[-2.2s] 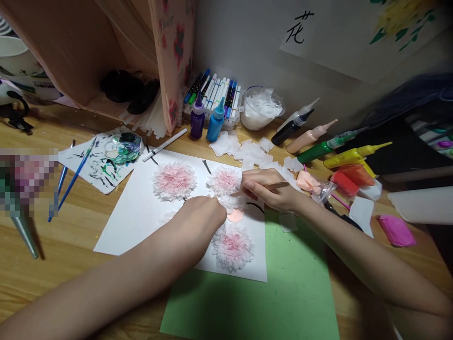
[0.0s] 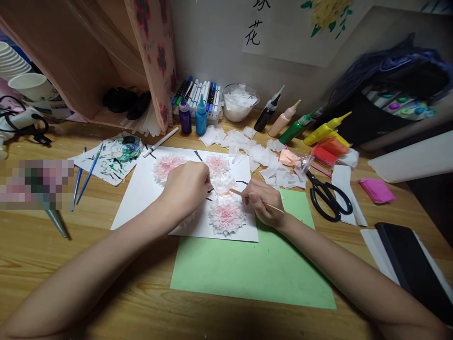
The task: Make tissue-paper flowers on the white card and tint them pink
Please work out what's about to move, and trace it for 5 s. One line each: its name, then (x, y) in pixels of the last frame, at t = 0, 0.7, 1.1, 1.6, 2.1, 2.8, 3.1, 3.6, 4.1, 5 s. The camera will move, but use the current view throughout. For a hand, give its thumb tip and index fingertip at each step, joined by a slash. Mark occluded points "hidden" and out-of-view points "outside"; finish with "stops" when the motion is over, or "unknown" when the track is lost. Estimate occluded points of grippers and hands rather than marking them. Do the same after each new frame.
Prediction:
flat wooden craft stick: (258, 201) (259, 194) (253, 191) (255, 191) (293, 182) (290, 173) (262, 177) (258, 198) (253, 192) (249, 200)
small white tissue square: hidden hidden hidden hidden hidden (272, 173) (232, 179) (215, 197) (223, 190) (219, 187)
left hand: (208, 184)/(205, 187) (199, 189)/(205, 195) (199, 188)/(205, 194) (199, 189)/(204, 193) (199, 189)/(203, 194) (201, 191)/(203, 195) (234, 187)/(226, 174) (210, 190)/(213, 192) (219, 192)/(222, 193) (217, 183)/(217, 185)
right hand: (251, 194)/(246, 207) (256, 182)/(250, 203) (246, 178)/(243, 197) (253, 178)/(246, 198) (283, 164)/(266, 184) (271, 167)/(276, 165) (242, 182)/(251, 178) (259, 185)/(247, 206) (255, 181)/(242, 194) (250, 194)/(241, 205)

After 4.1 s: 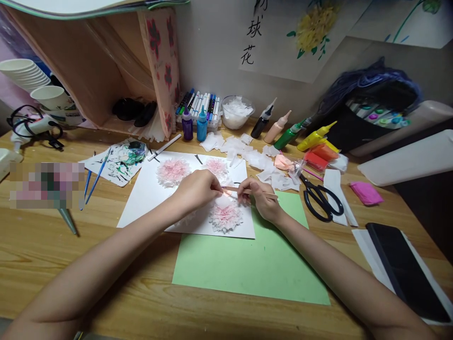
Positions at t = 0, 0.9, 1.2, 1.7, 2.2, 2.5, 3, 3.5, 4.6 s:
flat wooden craft stick: (250, 193) (246, 199) (245, 189) (247, 196) (246, 178) (254, 178) (236, 154) (247, 180) (245, 194)
small white tissue square: (222, 192) (219, 188) (214, 191) (215, 193) (213, 194) hidden hidden hidden hidden
small white tissue square: hidden hidden hidden hidden hidden hidden (231, 153) (226, 179) (215, 193)
left hand: (218, 193)/(221, 194) (217, 184)/(217, 187) (205, 186)/(206, 189) (206, 190)/(206, 191) (205, 190)/(207, 191) (204, 189)/(206, 191) (202, 189)/(206, 192) (226, 185)/(218, 179) (212, 191)/(213, 194)
right hand: (251, 182)/(240, 195) (246, 194)/(238, 205) (242, 174)/(237, 192) (248, 184)/(239, 201) (246, 158)/(240, 180) (256, 157)/(248, 179) (237, 158)/(235, 165) (232, 185)/(235, 186) (247, 186)/(233, 200)

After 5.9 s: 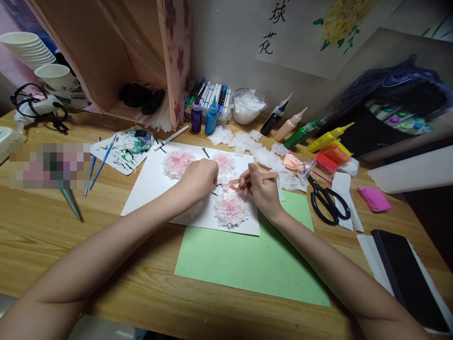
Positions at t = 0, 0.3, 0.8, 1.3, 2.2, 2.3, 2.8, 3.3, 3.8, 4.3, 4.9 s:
flat wooden craft stick: (253, 178) (258, 184) (252, 180) (250, 186) (252, 182) (251, 184) (251, 176) (248, 152) (248, 154) (270, 163) (264, 174)
small white tissue square: hidden hidden hidden hidden hidden hidden hidden hidden (241, 147) (249, 159) (232, 177)
left hand: (210, 183)/(213, 186) (209, 183)/(213, 186) (210, 182)/(213, 186) (209, 182)/(213, 185) (210, 183)/(213, 185) (210, 183)/(213, 186) (208, 182)/(213, 186) (208, 184)/(212, 186) (208, 185)/(212, 186) (221, 174)/(222, 164) (226, 170)/(224, 173)
right hand: (249, 166)/(241, 187) (262, 167)/(248, 193) (252, 166)/(241, 187) (251, 173)/(241, 195) (255, 165)/(243, 190) (251, 171)/(241, 194) (251, 160)/(241, 183) (243, 158)/(242, 158) (244, 157)/(242, 156) (253, 162)/(259, 163) (260, 173)/(251, 178)

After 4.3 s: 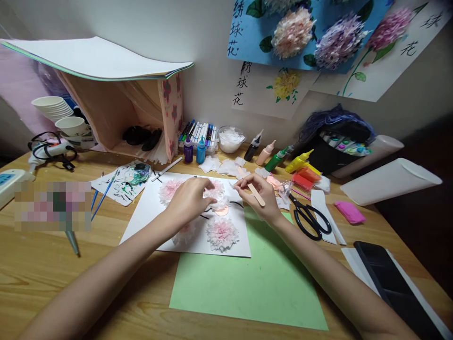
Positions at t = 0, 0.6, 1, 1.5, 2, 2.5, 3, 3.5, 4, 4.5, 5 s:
flat wooden craft stick: (251, 188) (247, 198) (241, 213) (246, 212) (241, 216) (239, 212) (238, 214) (237, 209) (241, 208) (237, 206) (232, 193)
small white tissue square: (234, 185) (222, 202) (206, 209) (218, 210) (218, 206) (214, 208) (213, 208) hidden hidden hidden hidden
left hand: (212, 199)/(213, 191) (216, 196)/(215, 199) (204, 201)/(201, 205) (213, 206)/(214, 209) (212, 205)/(214, 207) (200, 207)/(205, 210) stops
right hand: (238, 188)/(242, 188) (243, 197)/(238, 202) (244, 202)/(237, 223) (250, 202)/(239, 220) (243, 210)/(235, 227) (239, 199)/(232, 219) (239, 205)/(233, 225) (237, 199)/(232, 220) (239, 194)/(236, 219) (234, 194)/(232, 218) (224, 174)/(228, 201)

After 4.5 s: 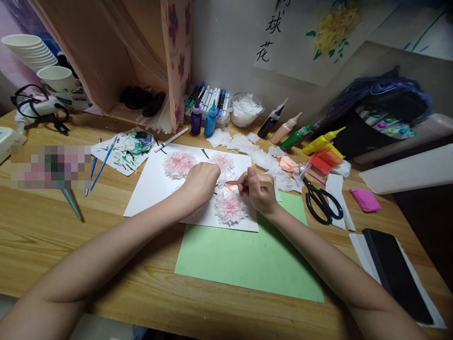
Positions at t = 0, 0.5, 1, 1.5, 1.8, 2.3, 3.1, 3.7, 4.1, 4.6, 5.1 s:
flat wooden craft stick: (248, 183) (245, 169) (258, 156) (261, 145) (281, 159) (266, 176) (263, 197) (253, 192) (246, 178) (250, 189) (246, 173)
small white tissue square: hidden hidden hidden (254, 144) (255, 158) (246, 182) (229, 183) (220, 184) (219, 186) hidden hidden
left hand: (207, 180)/(210, 185) (207, 180)/(212, 186) (203, 183)/(209, 187) (208, 182)/(212, 186) (226, 165)/(223, 168) (243, 176)/(242, 177) (225, 182)/(223, 176) (209, 182)/(208, 184) (206, 181)/(209, 185) stops
right hand: (248, 170)/(241, 195) (239, 146)/(238, 177) (251, 162)/(252, 161) (254, 146)/(252, 145) (261, 158)/(267, 158) (248, 180)/(259, 176) (267, 187)/(252, 206) (253, 185)/(242, 201) (240, 164)/(242, 192) (248, 176)/(244, 200) (243, 155)/(239, 183)

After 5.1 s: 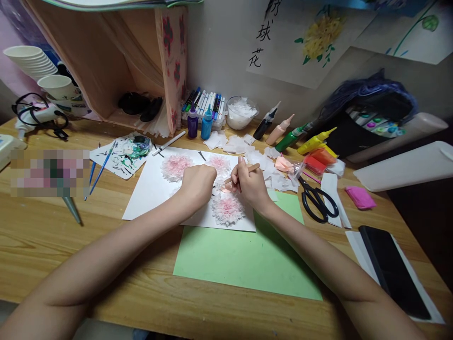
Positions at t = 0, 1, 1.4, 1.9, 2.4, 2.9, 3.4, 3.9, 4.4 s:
flat wooden craft stick: (241, 175) (286, 193) (289, 196) (262, 175) (258, 181) (256, 198) (252, 192) (255, 186) (246, 178)
small white tissue square: hidden (270, 196) (268, 193) (238, 184) (236, 185) (227, 188) (219, 188) hidden hidden
left hand: (203, 185)/(208, 189) (200, 184)/(205, 189) (214, 181)/(213, 184) (234, 177)/(234, 180) (229, 179)/(231, 181) (232, 180)/(229, 183) (209, 184)/(209, 186) (206, 185)/(208, 189) (204, 185)/(208, 189)
right hand: (237, 157)/(235, 185) (270, 196)/(273, 190) (268, 193)/(274, 191) (245, 180)/(250, 176) (243, 180)/(249, 181) (258, 189)/(246, 207) (252, 180)/(242, 199) (253, 170)/(247, 196) (239, 163)/(240, 191)

